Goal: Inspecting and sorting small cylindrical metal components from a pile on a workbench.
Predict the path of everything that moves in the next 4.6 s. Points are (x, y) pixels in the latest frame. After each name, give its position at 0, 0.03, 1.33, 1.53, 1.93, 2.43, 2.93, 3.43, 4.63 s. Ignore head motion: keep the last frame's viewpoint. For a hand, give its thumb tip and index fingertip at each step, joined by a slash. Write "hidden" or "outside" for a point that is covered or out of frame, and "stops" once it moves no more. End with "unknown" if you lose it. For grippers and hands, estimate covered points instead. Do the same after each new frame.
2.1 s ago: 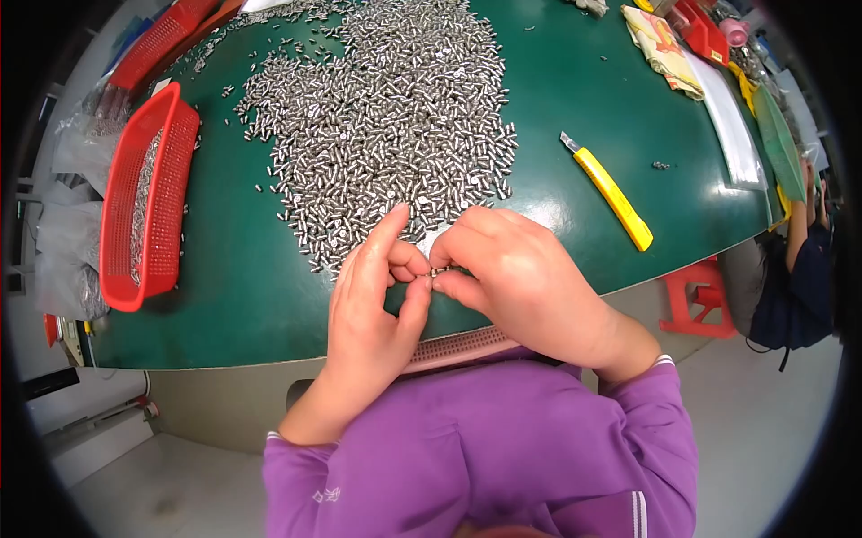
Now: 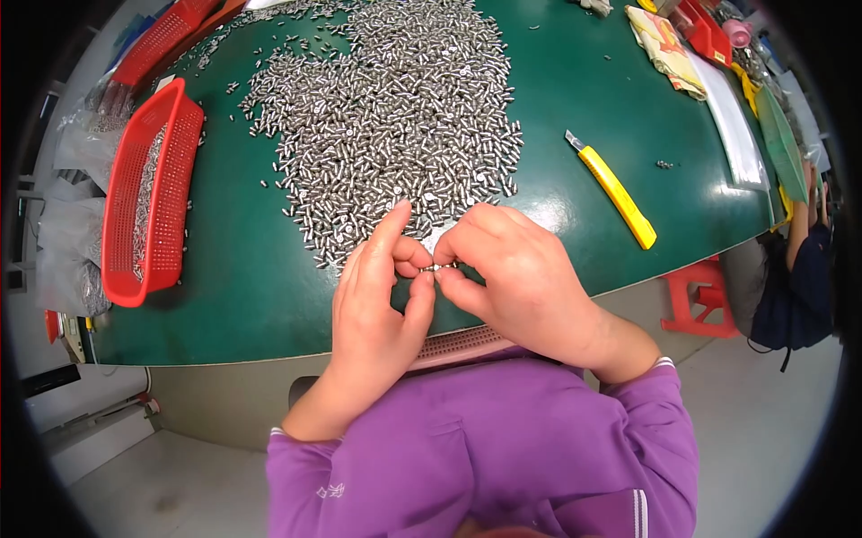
left hand: (418, 274)/(407, 201) (419, 273)/(407, 201) (411, 274)/(401, 205) (405, 271)/(378, 210) (405, 273)/(392, 223) (411, 278)/(404, 228) (386, 285)/(344, 213) (400, 269)/(376, 197) (418, 274)/(412, 200)
right hand: (453, 274)/(456, 260) (454, 273)/(457, 259) (465, 276)/(473, 258) (461, 279)/(468, 258) (459, 283)/(460, 258) (455, 281)/(456, 259) (438, 284)/(442, 265) (478, 332)/(471, 307) (459, 269)/(462, 251)

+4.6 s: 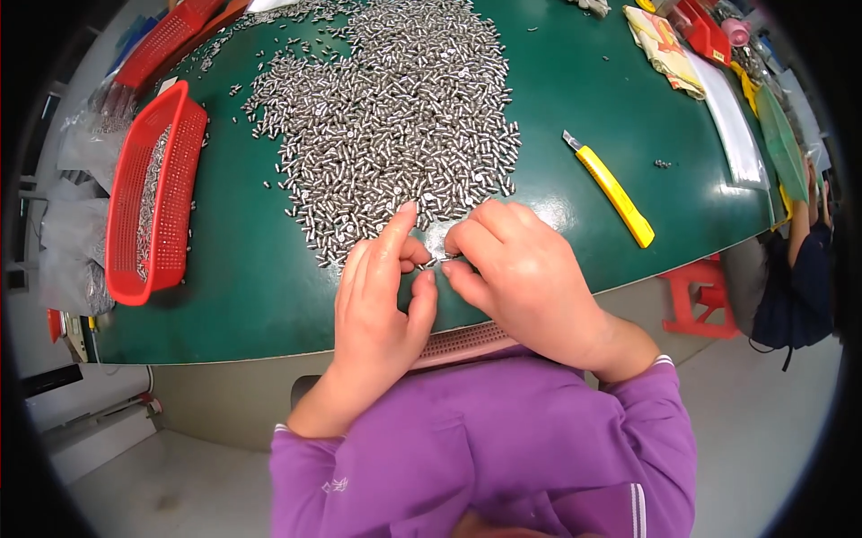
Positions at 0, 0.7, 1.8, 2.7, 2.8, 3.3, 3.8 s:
bunch of small metal cylinders: (434, 262) (432, 268) (424, 269) (419, 267) (420, 267) (421, 276) (421, 275)
left hand: (418, 274)/(412, 201) (413, 279)/(409, 202) (415, 281)/(384, 204) (414, 278)/(387, 204) (414, 279)/(390, 205) (413, 283)/(394, 211) (386, 288)/(354, 207)
right hand: (458, 268)/(461, 251) (454, 279)/(459, 263) (453, 278)/(453, 259) (444, 273)/(444, 258) (442, 272)/(438, 256) (448, 279)/(448, 266) (436, 292)/(422, 262)

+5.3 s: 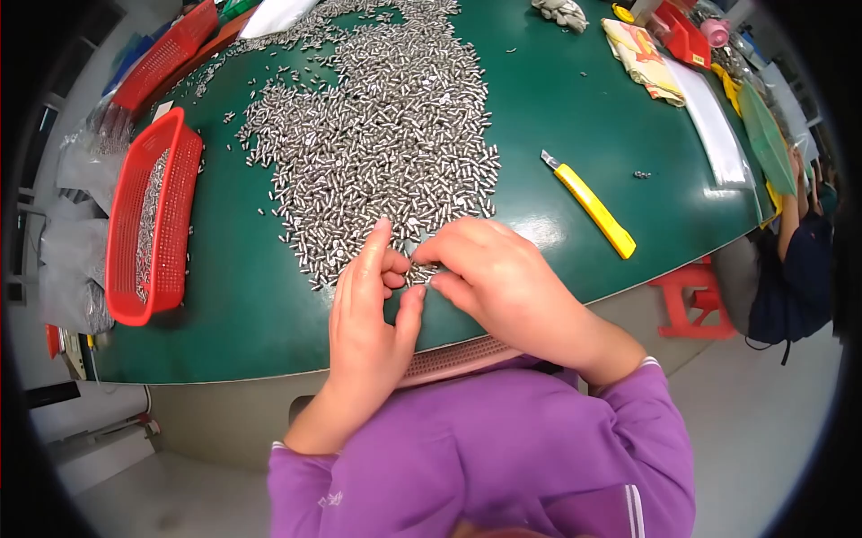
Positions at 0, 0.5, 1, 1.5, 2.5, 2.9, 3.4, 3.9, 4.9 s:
bunch of small metal cylinders: (420, 274) (419, 281) (422, 287) (426, 288) (418, 292) (417, 292) (417, 299) (417, 301) hidden
left hand: (413, 290)/(384, 217) (411, 294)/(389, 223) (414, 297)/(404, 230) (414, 303)/(400, 232) (406, 303)/(376, 234) (410, 306)/(380, 232) (407, 305)/(392, 235) (408, 310)/(390, 239) (402, 294)/(376, 227)
right hand: (440, 285)/(426, 258) (443, 286)/(440, 272) (451, 290)/(448, 280) (449, 291)/(435, 274) (441, 300)/(439, 289) (443, 300)/(429, 279) (437, 302)/(437, 288) (444, 304)/(442, 291) (454, 313)/(444, 287)

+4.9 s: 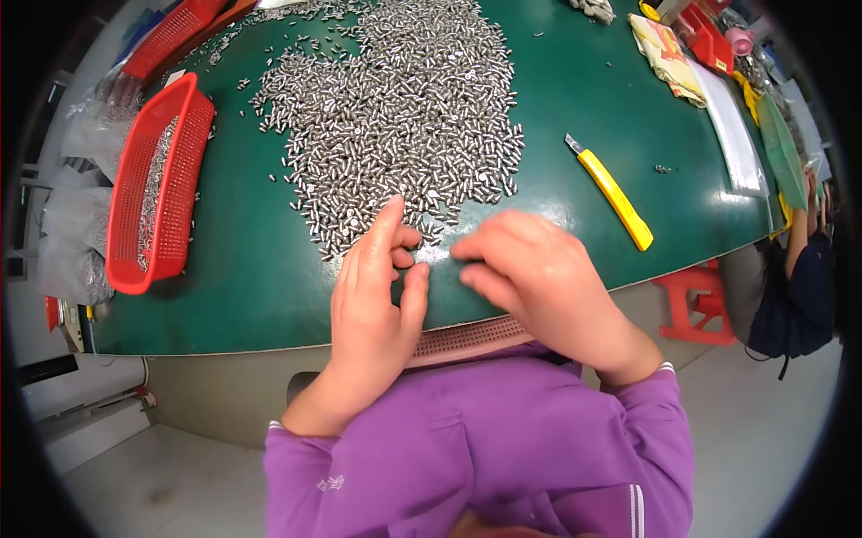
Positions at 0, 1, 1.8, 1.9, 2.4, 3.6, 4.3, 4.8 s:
left hand: (417, 269)/(396, 197) (414, 258)/(404, 191) (416, 276)/(406, 201) (415, 278)/(406, 201) (422, 270)/(407, 193) (391, 274)/(371, 206) (431, 256)/(421, 182) (422, 265)/(413, 195)
right hand: (471, 291)/(463, 264) (444, 267)/(445, 252) (455, 278)/(461, 264) (456, 276)/(462, 261) (452, 262)/(456, 247) (443, 289)/(437, 267) (461, 251)/(453, 228) (455, 269)/(451, 249)

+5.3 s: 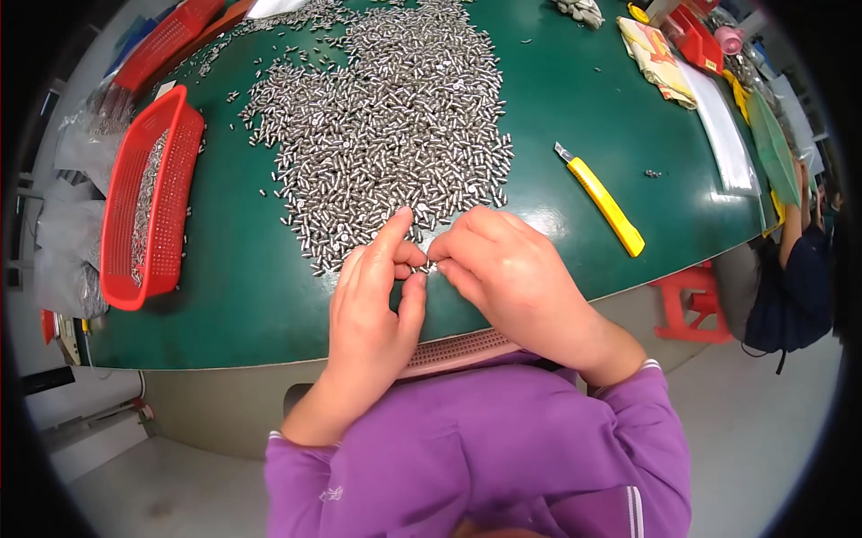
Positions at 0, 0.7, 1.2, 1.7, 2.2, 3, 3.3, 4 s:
left hand: (412, 277)/(405, 207) (410, 277)/(402, 211) (404, 274)/(382, 196) (403, 276)/(385, 201) (403, 275)/(378, 199) (412, 282)/(395, 208) stops
right hand: (453, 268)/(452, 260) (448, 284)/(441, 268) (444, 283)/(432, 263) (434, 284)/(428, 265) (445, 277)/(431, 256) (441, 277)/(440, 263) stops

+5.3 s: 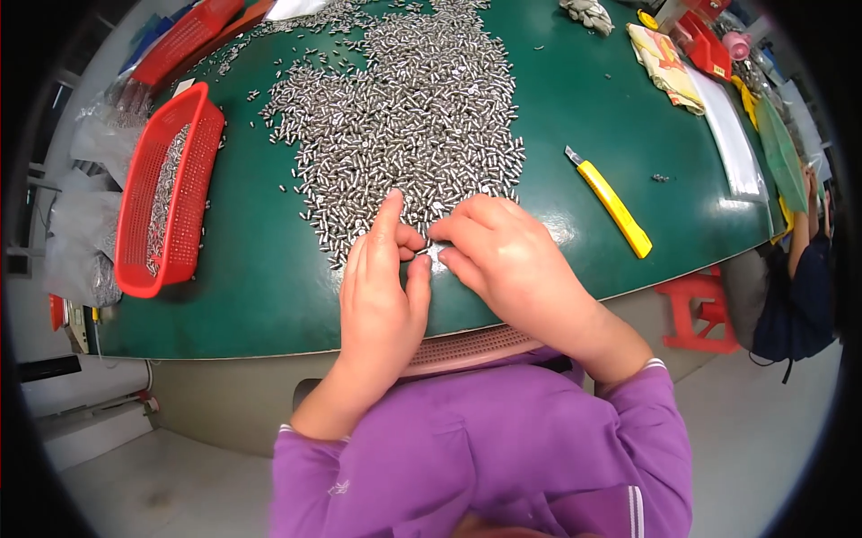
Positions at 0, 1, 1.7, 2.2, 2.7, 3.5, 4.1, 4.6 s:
left hand: (418, 260)/(396, 190) (422, 264)/(398, 192) (422, 273)/(403, 204) (403, 258)/(387, 189) (405, 257)/(401, 197) (401, 263)/(411, 224) (415, 276)/(408, 215) (399, 275)/(371, 207)
right hand: (453, 258)/(447, 239) (445, 264)/(446, 253) (456, 266)/(456, 253) (443, 266)/(437, 248) (447, 255)/(445, 243) (456, 264)/(444, 245) (452, 266)/(446, 246) (460, 318)/(449, 298)

